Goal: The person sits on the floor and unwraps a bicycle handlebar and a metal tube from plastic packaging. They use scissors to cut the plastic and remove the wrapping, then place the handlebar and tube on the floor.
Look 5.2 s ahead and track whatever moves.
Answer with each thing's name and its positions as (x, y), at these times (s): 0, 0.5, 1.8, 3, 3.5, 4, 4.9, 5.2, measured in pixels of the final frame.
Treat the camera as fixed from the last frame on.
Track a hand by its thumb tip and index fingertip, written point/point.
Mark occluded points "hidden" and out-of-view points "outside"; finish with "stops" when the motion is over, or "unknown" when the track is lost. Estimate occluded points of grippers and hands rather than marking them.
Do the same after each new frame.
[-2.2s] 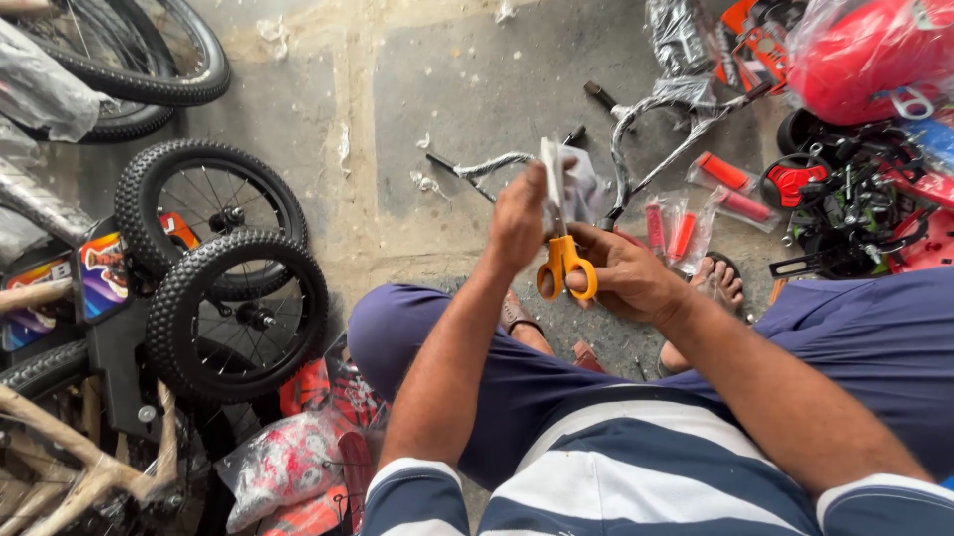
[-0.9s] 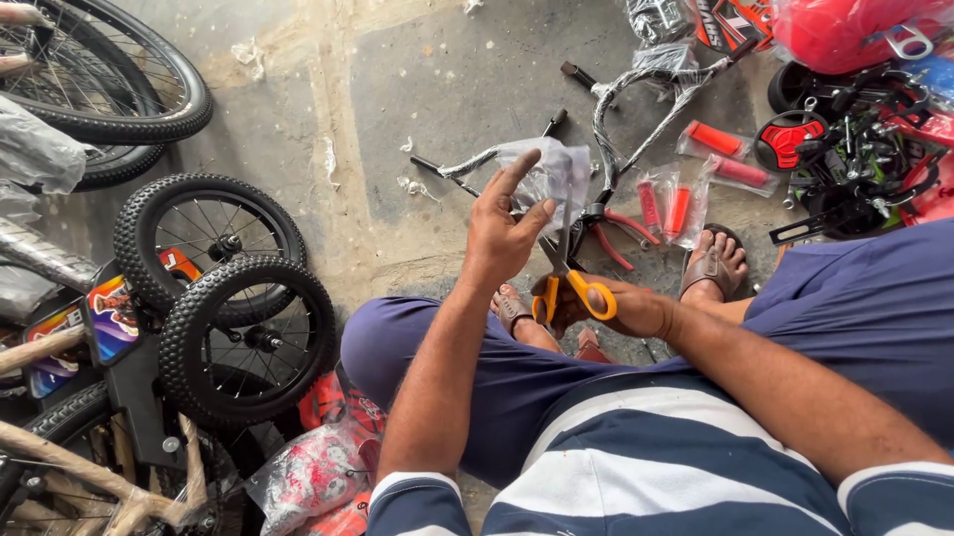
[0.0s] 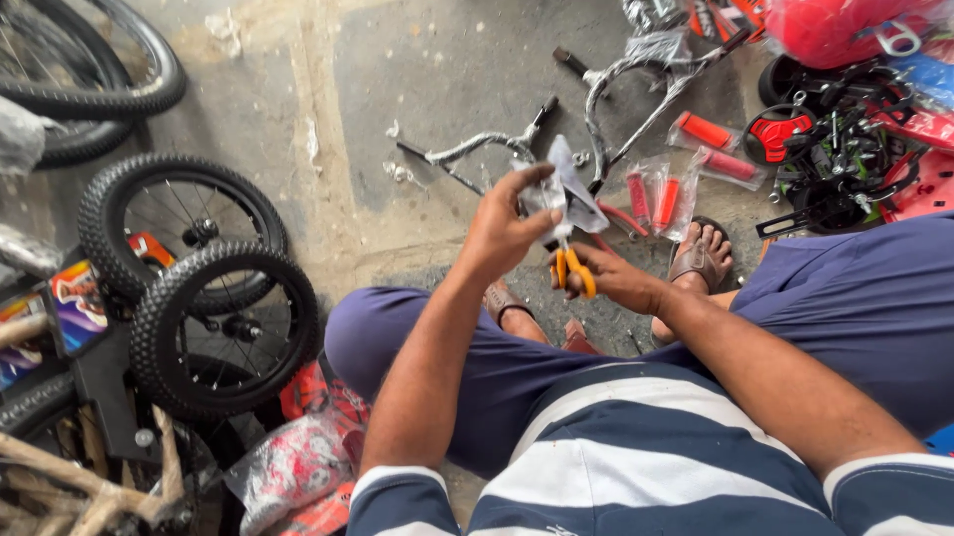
orange-handled scissors: (566, 253) (596, 294) stops
clear plastic bag: (563, 191) (559, 185) (582, 165) (346, 214) (363, 253) (346, 259) stops
plastic-wrapped handlebar: (477, 146) (477, 146) (477, 146) (477, 146) (477, 146) (477, 146) (470, 157) (441, 179)
black brake lever: hidden hidden (588, 169) outside hidden hidden (696, 152) (657, 122)
left hand: (560, 213)/(550, 169) (558, 203)/(548, 159) (570, 187)/(556, 171) (319, 201)/(314, 192) (357, 247)/(295, 223) (450, 188)/(439, 176) (540, 211)/(538, 214) (448, 141)/(436, 157)
right hand: (567, 279)/(549, 263) (601, 244)/(607, 236) (676, 142)/(582, 155) outside (830, 423)/(848, 448) (811, 385)/(823, 398) (736, 121)/(707, 122) (682, 136)/(682, 114)

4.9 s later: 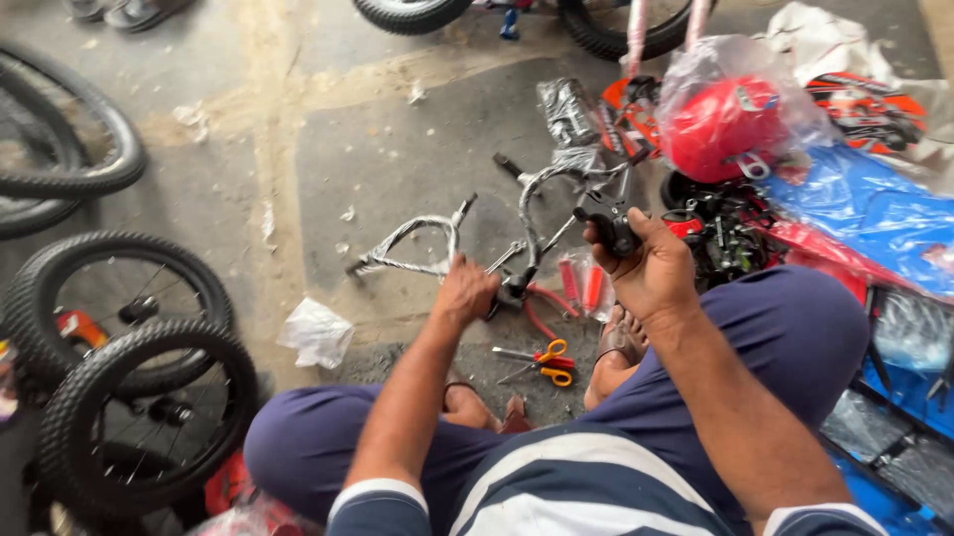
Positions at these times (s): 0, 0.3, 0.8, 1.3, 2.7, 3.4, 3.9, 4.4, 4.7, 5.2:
plastic-wrapped handlebar: (425, 235) (405, 249) (392, 242) (407, 245) (437, 249) (456, 253) (435, 249) (399, 253) (392, 255) (395, 266)
black brake lever: (611, 232) (580, 209) (559, 234) hidden (565, 265) (576, 273) (501, 258) (478, 224) (477, 227) (464, 205)
red-handled pliers: (540, 301) (540, 301) (540, 301) (540, 301) (540, 301) (540, 301) (540, 301) (540, 301) (540, 301) (531, 322)
small black bicycle part: hidden hidden hidden (524, 303) (489, 344) stops
left hand: (488, 283)/(485, 286) (410, 219)/(398, 232) (409, 240)/(393, 257) (457, 257)/(429, 274) (499, 294)/(476, 292) (525, 324)/(519, 312) (505, 296)/(491, 284) (479, 261)/(461, 243) (476, 265)/(455, 246) (474, 245)/(450, 234)
right hand: (637, 210)/(617, 210) (599, 219)/(598, 203) (543, 263)/(543, 224) (515, 322)/(519, 309) (588, 237)/(554, 270) (528, 310)/(535, 293) (490, 279)/(492, 258) (536, 343)/(533, 338) (531, 322)/(535, 297) (533, 321)/(552, 338)

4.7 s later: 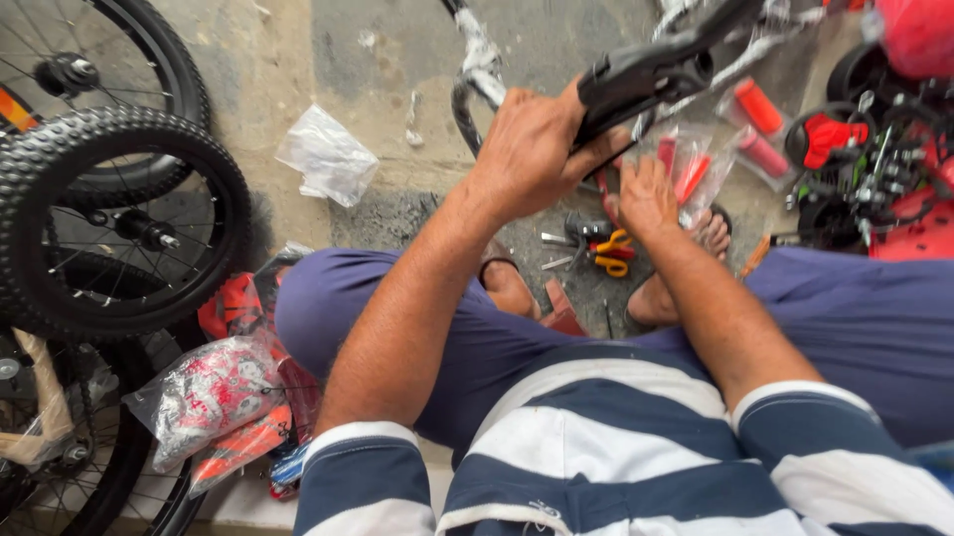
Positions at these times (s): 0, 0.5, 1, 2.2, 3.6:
plastic-wrapped handlebar: (480, 82) (475, 98) (474, 105) (468, 118) (483, 117)
black brake lever: (644, 77) (631, 31) (623, 22) (576, 24) (606, 43)
red-handled pliers: (604, 176) (626, 213) outside (829, 360) outside
left hand: (625, 140)/(595, 98) (626, 106)/(587, 75) (626, 101)/(577, 93) (625, 96)/(583, 92) (612, 123)/(582, 108)
right hand: (609, 198)/(625, 169) (616, 199)/(629, 222) (766, 221)/(755, 192) (733, 210)/(733, 159) (763, 194)/(766, 159)

